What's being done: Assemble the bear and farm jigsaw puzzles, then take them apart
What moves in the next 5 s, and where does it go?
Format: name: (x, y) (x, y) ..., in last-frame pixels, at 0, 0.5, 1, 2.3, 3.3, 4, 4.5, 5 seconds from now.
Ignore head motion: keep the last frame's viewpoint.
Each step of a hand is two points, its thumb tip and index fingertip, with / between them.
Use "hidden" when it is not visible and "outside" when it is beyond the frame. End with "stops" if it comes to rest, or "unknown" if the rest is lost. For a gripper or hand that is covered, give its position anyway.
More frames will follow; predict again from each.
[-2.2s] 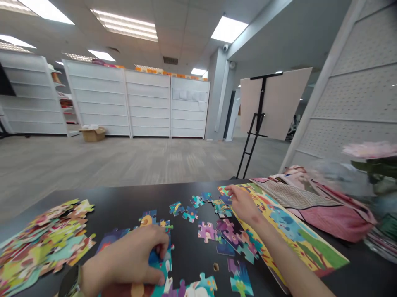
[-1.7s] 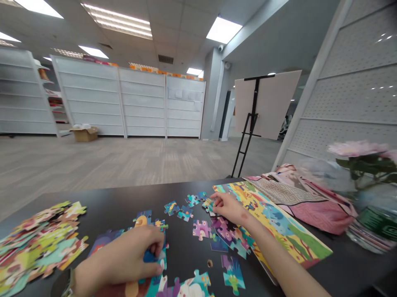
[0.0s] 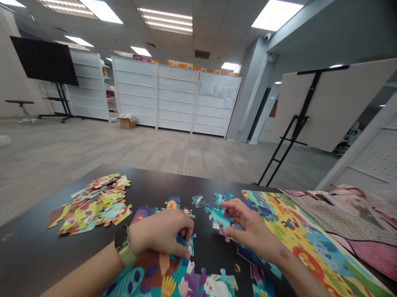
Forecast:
light teal puzzle piece: (220, 218) (217, 245) (209, 254) (204, 256) (204, 259) (207, 256) (220, 259) (219, 258)
left hand: (188, 260)/(186, 243) (188, 259)/(186, 243) (187, 254)/(186, 243) (185, 250)/(186, 241) (191, 253)/(186, 239) (189, 249)/(186, 240) stops
right hand: (223, 230)/(219, 207) (222, 260)/(213, 236) (211, 253)/(209, 241) (206, 246)/(198, 240) (205, 251)/(198, 258) (215, 254)/(201, 234) (224, 249)/(210, 239) (223, 263)/(212, 249)

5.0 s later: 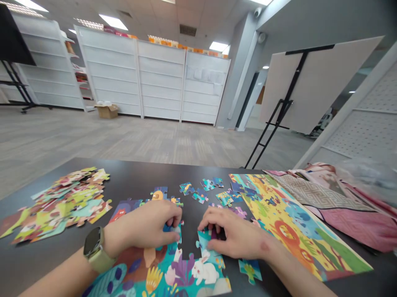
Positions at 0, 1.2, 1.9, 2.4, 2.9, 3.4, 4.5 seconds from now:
pink and teal puzzle piece: hidden (262, 241) (262, 241) (262, 241) (262, 241) (262, 241) (279, 279)
right hand: (211, 246)/(200, 235) (246, 217)/(239, 208) (246, 203)/(236, 200) (235, 190)/(226, 190) (245, 198)/(236, 187) (255, 195)/(245, 186) (273, 275)/(265, 262)

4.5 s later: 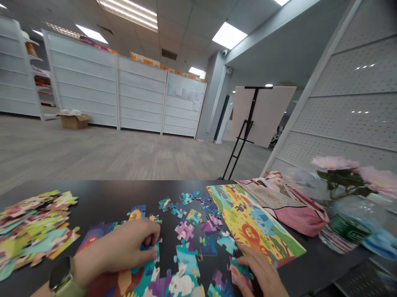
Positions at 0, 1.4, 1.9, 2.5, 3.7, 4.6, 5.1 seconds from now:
turquoise puzzle piece: (227, 242) (167, 255) stops
left hand: (150, 251)/(149, 249) (158, 264)/(154, 256) (159, 264)/(154, 253) (122, 202)/(127, 202) (141, 237)/(148, 212) stops
right hand: (239, 273)/(233, 263) (165, 252)/(158, 247) (175, 263)/(160, 246) (190, 218)/(180, 214) (186, 230)/(180, 221) (205, 206)/(195, 197) (216, 209)/(208, 201)

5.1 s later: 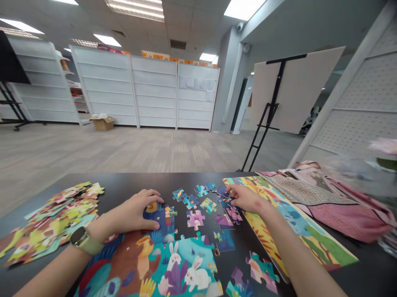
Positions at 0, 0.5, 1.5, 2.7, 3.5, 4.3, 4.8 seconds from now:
left hand: (158, 226)/(164, 204) (157, 226)/(164, 204) (158, 225)/(164, 204) (158, 225)/(164, 206) (151, 187)/(160, 192) (150, 188)/(153, 186) (159, 199)/(162, 197)
right hand: (235, 203)/(226, 194) (233, 202)/(227, 197) (223, 212)/(223, 207) (215, 208)/(217, 205) (220, 199)/(209, 200) (233, 191)/(227, 197) (228, 189)/(227, 190)

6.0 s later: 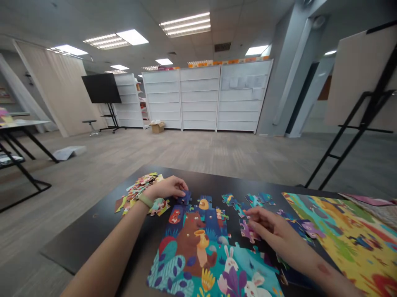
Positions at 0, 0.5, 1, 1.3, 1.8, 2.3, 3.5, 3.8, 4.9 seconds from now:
dark blue edge puzzle piece: hidden hidden hidden hidden hidden (280, 214) (271, 220) (238, 230) (194, 200)
left hand: (188, 196)/(187, 193) (186, 196)/(186, 193) (185, 196)/(185, 194) (185, 197)/(185, 195) (186, 199)/(185, 196) (187, 198)/(185, 197) (212, 198)/(208, 197) (247, 246)/(245, 225) (197, 197)/(194, 194)
right hand: (248, 219)/(245, 219) (248, 221)/(244, 222) (272, 203)/(269, 201) (288, 198)/(283, 196) (300, 196)/(292, 189) (290, 208)/(274, 204) (274, 215)/(277, 217) (239, 227)/(249, 232) (248, 215)/(248, 220)

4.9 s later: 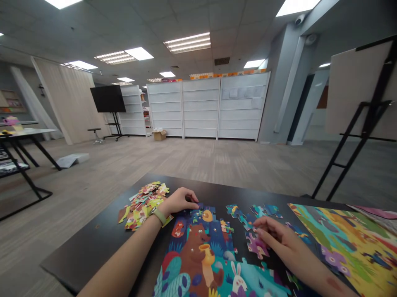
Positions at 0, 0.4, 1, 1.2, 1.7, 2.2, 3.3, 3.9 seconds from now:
light purple puzzle piece: (257, 245) (257, 245) (257, 245) (257, 245) (257, 245) (257, 245) (258, 245) (266, 244)
left hand: (200, 208)/(198, 205) (200, 209)/(199, 206) (200, 210)/(198, 207) (200, 210)/(197, 210) (201, 215)/(201, 214) (201, 216)/(202, 210) stops
right hand: (254, 228)/(253, 233) (255, 228)/(253, 232) (265, 222)/(262, 221) (274, 216)/(270, 209) (320, 201)/(314, 197) (286, 226)/(277, 217) (258, 255)/(248, 229) (280, 239)/(262, 217)

